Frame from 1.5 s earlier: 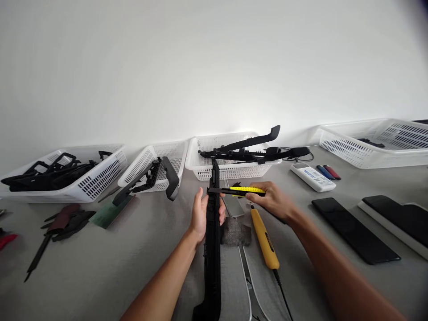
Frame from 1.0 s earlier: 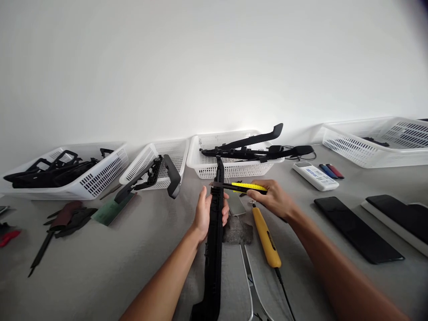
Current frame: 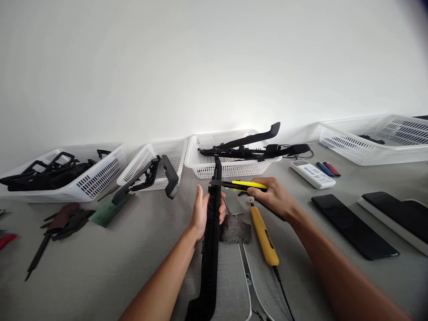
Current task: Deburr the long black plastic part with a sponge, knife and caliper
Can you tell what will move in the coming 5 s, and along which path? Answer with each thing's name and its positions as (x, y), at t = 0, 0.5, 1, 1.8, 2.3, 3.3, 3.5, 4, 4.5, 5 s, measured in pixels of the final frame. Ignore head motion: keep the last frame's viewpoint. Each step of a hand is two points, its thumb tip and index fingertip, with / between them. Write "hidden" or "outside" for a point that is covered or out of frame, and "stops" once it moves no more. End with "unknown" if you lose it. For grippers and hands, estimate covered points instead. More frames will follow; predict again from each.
long black plastic part: (212, 232) (212, 231) (212, 231) (213, 239) (213, 240) (211, 241) (213, 240) (212, 235) stops
yellow and black utility knife: (243, 185) (249, 179) (250, 177) (248, 182) (247, 185) (246, 183) (247, 184) stops
left hand: (200, 183)/(224, 198) (211, 184)/(227, 196) (212, 185)/(230, 191) (217, 193)/(225, 194) (218, 193)/(226, 195) (215, 196)/(224, 195) stops
right hand: (246, 190)/(255, 197) (250, 184)/(256, 191) (251, 180)/(260, 189) (251, 184)/(258, 193) (250, 187)/(257, 195) (248, 187)/(254, 194) (250, 186)/(257, 194) stops

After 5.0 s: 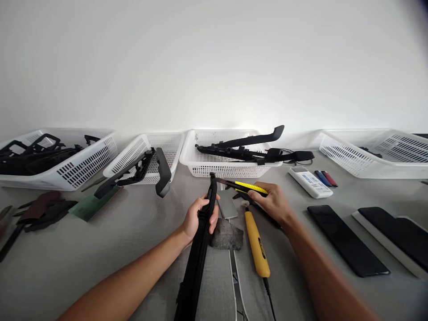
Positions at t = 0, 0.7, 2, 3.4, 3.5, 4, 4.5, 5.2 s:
long black plastic part: (200, 243) (200, 244) (200, 244) (203, 234) (203, 232) (203, 231) (205, 225) (206, 221)
left hand: (208, 198)/(219, 200) (208, 198)/(219, 199) (209, 198)/(219, 199) (212, 195)/(225, 198) (211, 194)/(224, 198) (210, 193)/(222, 198) (209, 191)/(221, 197) (209, 190)/(221, 195)

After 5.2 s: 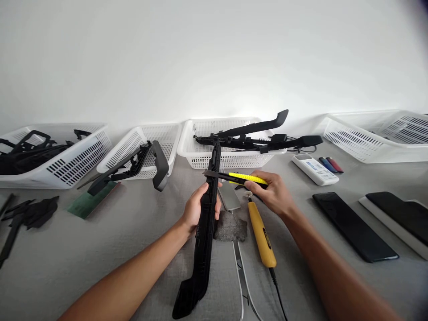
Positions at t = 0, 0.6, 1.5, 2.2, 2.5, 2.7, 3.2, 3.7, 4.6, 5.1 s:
long black plastic part: (207, 214) (207, 213) (212, 205) (213, 197) (213, 196) (217, 181) (212, 179) stops
yellow and black utility knife: (240, 179) (244, 176) (256, 162) (246, 176) (248, 171) (251, 167) (243, 177) (247, 171) (248, 181) (247, 175)
left hand: (209, 182)/(222, 186) (209, 182)/(221, 187) (216, 191)/(225, 190) (219, 193)/(226, 192) (218, 191)/(225, 196) (218, 192)/(227, 194) (213, 188)/(218, 192) stops
right hand: (245, 181)/(249, 189) (247, 180)/(252, 188) (255, 168)/(263, 181) (249, 177)/(254, 186) (250, 175)/(255, 183) (252, 171)/(260, 182) (246, 178)/(253, 188) (249, 174)/(252, 182) (246, 185)/(245, 184) (248, 180)/(251, 186)

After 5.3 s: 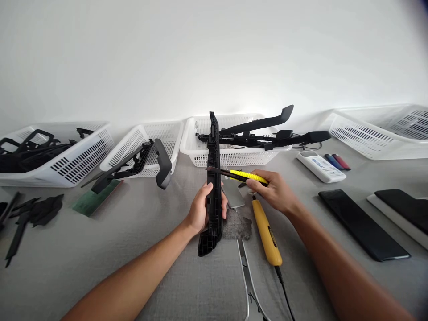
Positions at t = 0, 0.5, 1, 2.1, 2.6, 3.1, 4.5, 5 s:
long black plastic part: (214, 177) (215, 174) (219, 166) (218, 159) (216, 158) (216, 158) (217, 158) (221, 153)
yellow and black utility knife: (242, 177) (248, 172) (252, 166) (256, 175) (254, 178) (249, 176) (247, 174) (251, 171)
left hand: (213, 182)/(222, 187) (212, 178)/(223, 198) (225, 189)/(228, 189) (220, 193)/(229, 187) (210, 179)/(228, 185) (208, 178)/(228, 186) (208, 177)/(229, 184) (219, 188)/(227, 185)
right hand: (246, 181)/(249, 188) (251, 175)/(253, 183) (255, 171)/(258, 180) (260, 178)/(270, 188) (257, 180)/(266, 189) (256, 179)/(256, 183) (252, 177)/(251, 180) (256, 175)/(255, 178)

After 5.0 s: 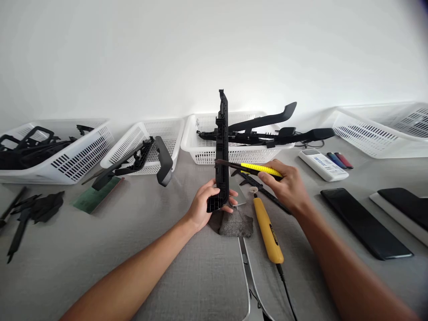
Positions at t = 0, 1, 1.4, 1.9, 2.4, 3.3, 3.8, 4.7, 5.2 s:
long black plastic part: (222, 150) (221, 147) (223, 150) (221, 150) (211, 139) (212, 142) (212, 142) (213, 141) (218, 141)
yellow and black utility knife: (253, 169) (256, 169) (258, 167) (261, 168) (252, 175) (244, 180) (241, 182) (247, 183) (255, 176)
left hand: (220, 186)/(228, 183) (220, 191)/(227, 182) (222, 192)/(228, 185) (220, 190)/(227, 185) (220, 186)/(222, 181) (219, 183)/(214, 186) (219, 184)/(216, 185) (214, 181)/(214, 171) (215, 182)/(216, 172)
right hand: (258, 172)/(256, 176) (262, 173)/(266, 178) (263, 169)/(264, 173) (264, 171)/(269, 179) (256, 177)/(258, 182) (239, 184)/(241, 187) (238, 185)/(241, 191) (247, 184)/(250, 192) (251, 178)/(254, 186)

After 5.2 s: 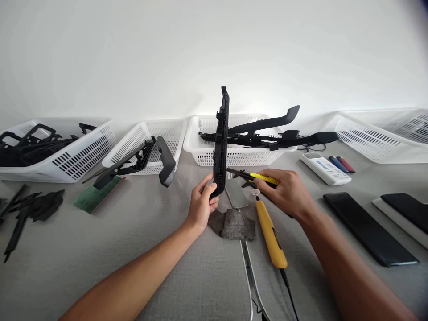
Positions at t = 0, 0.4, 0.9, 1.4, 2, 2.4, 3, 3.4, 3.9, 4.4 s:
yellow and black utility knife: (257, 178) (252, 184) (246, 187) (245, 187) (243, 187) (243, 187) (247, 185) (246, 189) (254, 187) (255, 186)
left hand: (217, 184)/(218, 174) (212, 179)/(220, 181) (202, 174)/(218, 181) (200, 174)/(220, 181) (200, 175)/(222, 180) (203, 175)/(221, 179) (212, 176)/(220, 176) (211, 177)/(216, 180) stops
right hand: (254, 180)/(256, 188) (249, 186)/(251, 192) (246, 188)/(247, 193) (243, 190)/(243, 195) (245, 190)/(249, 198) (245, 189)/(252, 200) (247, 189)/(248, 193) (242, 191)/(242, 194) (252, 189)/(254, 193) (253, 187)/(255, 191)

